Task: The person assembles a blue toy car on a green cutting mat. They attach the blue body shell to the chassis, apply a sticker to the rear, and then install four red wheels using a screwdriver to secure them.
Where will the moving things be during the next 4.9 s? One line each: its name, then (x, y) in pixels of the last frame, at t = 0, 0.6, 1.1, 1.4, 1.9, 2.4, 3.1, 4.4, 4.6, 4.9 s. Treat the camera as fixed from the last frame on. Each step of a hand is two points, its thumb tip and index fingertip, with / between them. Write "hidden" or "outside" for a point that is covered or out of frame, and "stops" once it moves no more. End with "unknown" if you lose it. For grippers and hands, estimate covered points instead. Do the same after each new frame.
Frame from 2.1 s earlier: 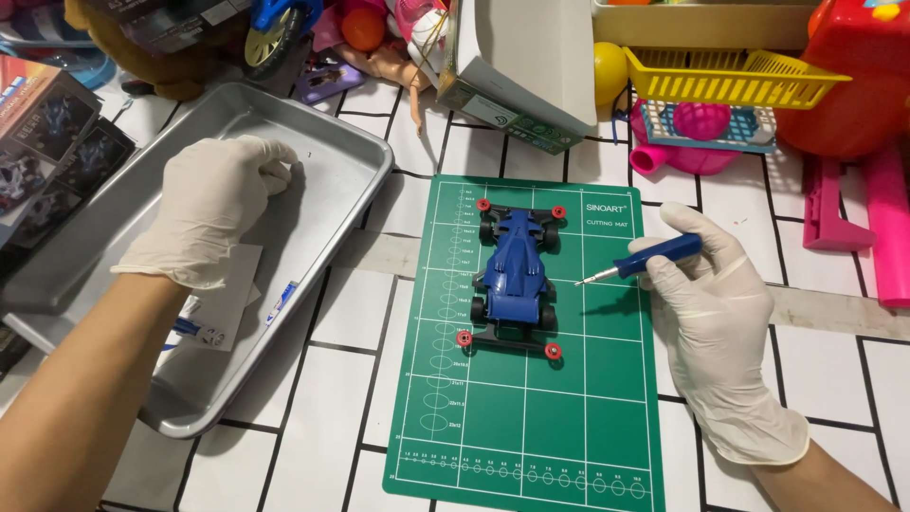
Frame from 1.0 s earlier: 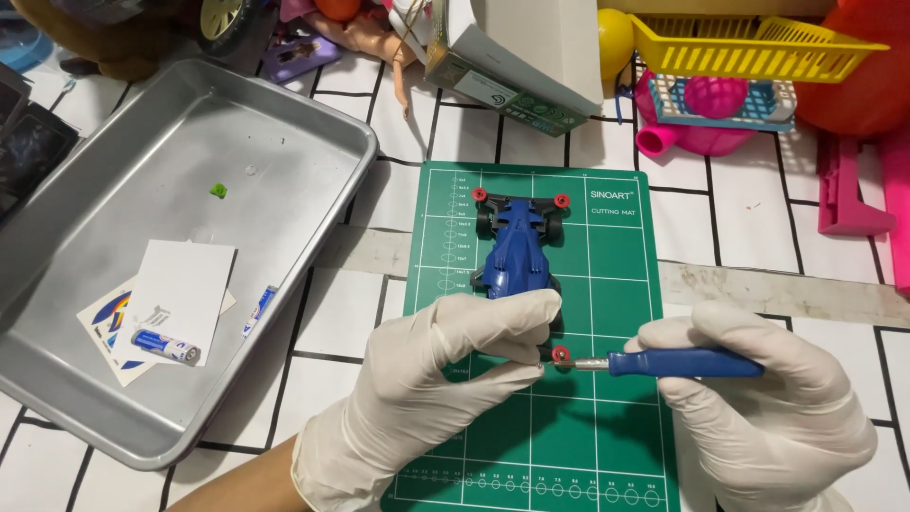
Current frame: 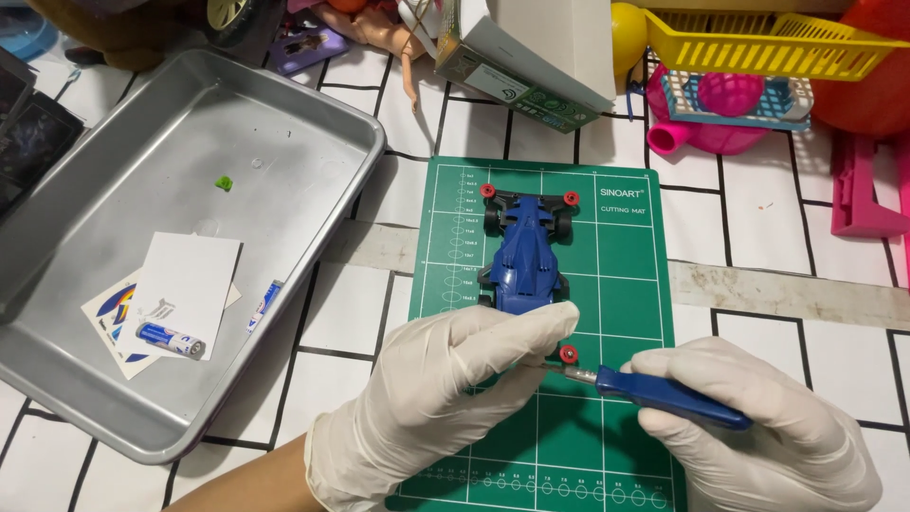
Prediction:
blue-handled screwdriver: (650, 390) (631, 372) (530, 326) (495, 325) (489, 326) (485, 328) (478, 337) hidden hidden (475, 348)
tiny metal screw: (543, 366) (531, 354) (462, 352) hidden hidden hidden hidden hidden hidden hidden
left hand: (537, 350)/(563, 315) (514, 332)/(560, 307) (435, 273)/(450, 278) (456, 301)/(443, 342) (465, 312)/(455, 353) (453, 330)/(476, 337) (460, 348)/(473, 347) (463, 353)/(465, 354) stops
right hand: (638, 420)/(648, 353) (610, 383)/(629, 333) (525, 332)/(536, 253) (491, 331)/(481, 269) (490, 335)/(475, 275) (487, 336)/(477, 281) (487, 342)/(470, 298) (496, 357)/(454, 328) (490, 351)/(447, 324) (493, 355)/(460, 321)

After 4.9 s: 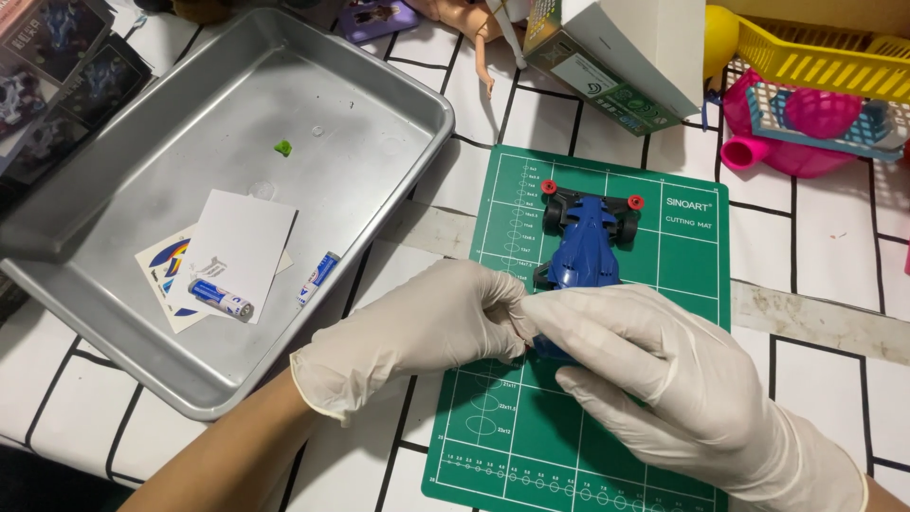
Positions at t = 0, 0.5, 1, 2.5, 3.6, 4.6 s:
blue-handled screwdriver: (549, 347) hidden hidden (699, 250) (722, 283) (702, 336)
tiny metal screw: (353, 104) (353, 104) (353, 104) hidden (603, 299) (594, 315)
left hand: (515, 348)/(523, 350) (508, 346)/(519, 350) (503, 341)/(524, 350) (342, 92)/(351, 82) (592, 319)/(602, 248) (563, 282)/(596, 234)
right hand: (563, 355)/(541, 318) (565, 362)/(527, 335) (559, 365)/(526, 335) (720, 241)/(717, 206) (751, 287)/(767, 242) (713, 345)/(745, 302)

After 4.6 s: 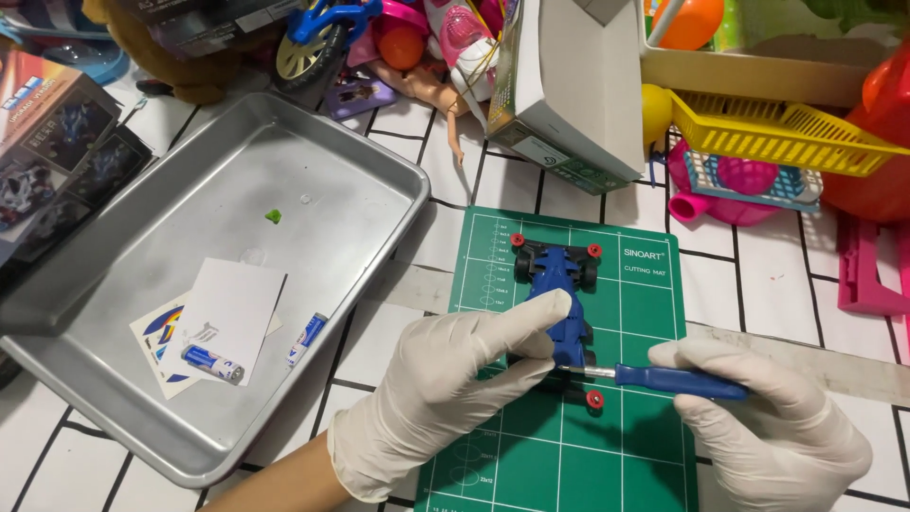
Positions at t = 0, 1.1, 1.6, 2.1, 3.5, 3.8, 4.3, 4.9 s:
blue-handled screwdriver: (658, 378) (630, 395) (642, 384) (683, 228) (644, 226) (630, 228) (630, 218) (626, 221)
tiny metal screw: (557, 367) (555, 369) (585, 319) (615, 267) (604, 255) stops
left hand: (533, 334)/(554, 296) (539, 349)/(566, 305) (548, 354)/(575, 303) (573, 384)/(573, 302) (577, 396)/(569, 307) stops
right hand: (668, 387)/(691, 346) (633, 404)/(625, 363) (643, 394)/(654, 354) (690, 232)/(723, 161) (647, 228)/(654, 174) (634, 234)/(623, 189) (624, 231)/(624, 174) (631, 221)/(615, 167)

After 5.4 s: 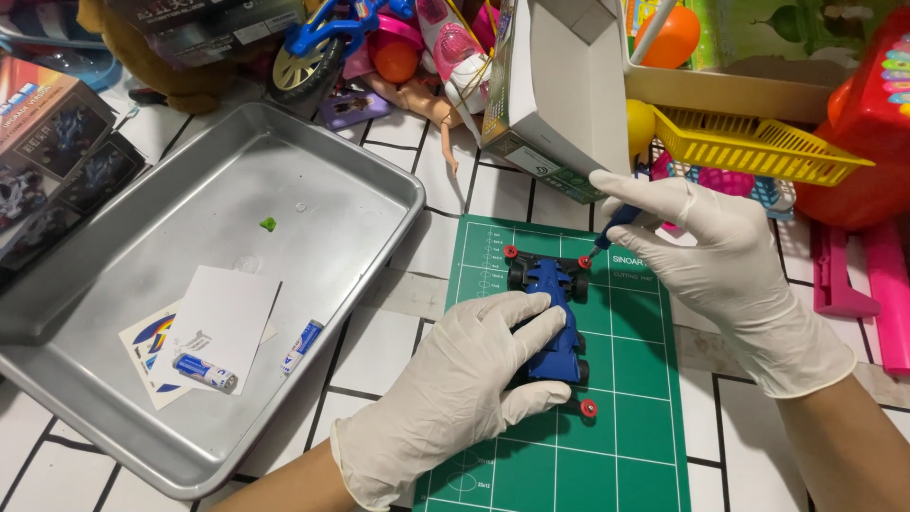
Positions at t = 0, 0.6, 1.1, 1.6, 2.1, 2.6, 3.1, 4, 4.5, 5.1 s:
blue-handled screwdriver: (611, 230) (613, 230) (617, 229) (618, 229) (619, 232) (665, 239) (754, 325) (738, 324) (725, 330) (696, 379)
left hand: (567, 395)/(558, 311) (565, 396)/(558, 312) (566, 395)/(558, 312) (567, 395)/(559, 312) (565, 396)/(558, 311) (561, 369)/(532, 279) (548, 353)/(474, 232) (352, 278)/(371, 270) (443, 290)/(455, 258) (591, 367)/(575, 372)
right hand: (608, 231)/(604, 183) (607, 240)/(604, 185) (613, 233)/(612, 178) (613, 236)/(609, 183) (614, 246)/(613, 188) (662, 253)/(673, 188) (761, 327)/(774, 283) (759, 319)/(769, 282) (750, 326)/(758, 286) (723, 386)/(730, 352)

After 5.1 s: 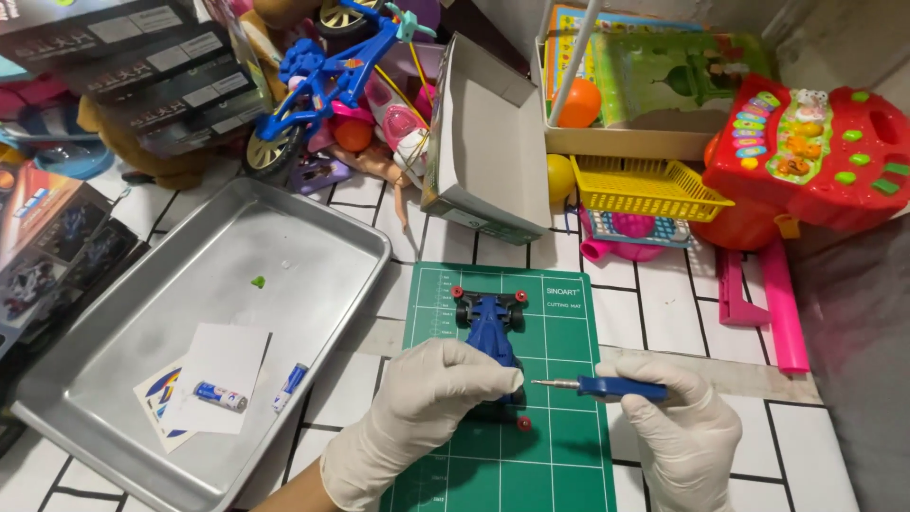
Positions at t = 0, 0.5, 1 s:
blue-handled screwdriver: (604, 385) (595, 386) (590, 401)
left hand: (514, 383)/(504, 387) (484, 394)/(497, 374) (507, 387)/(505, 367)
right hand: (623, 390)/(629, 361) (600, 397)/(616, 373) (594, 415)/(613, 387)

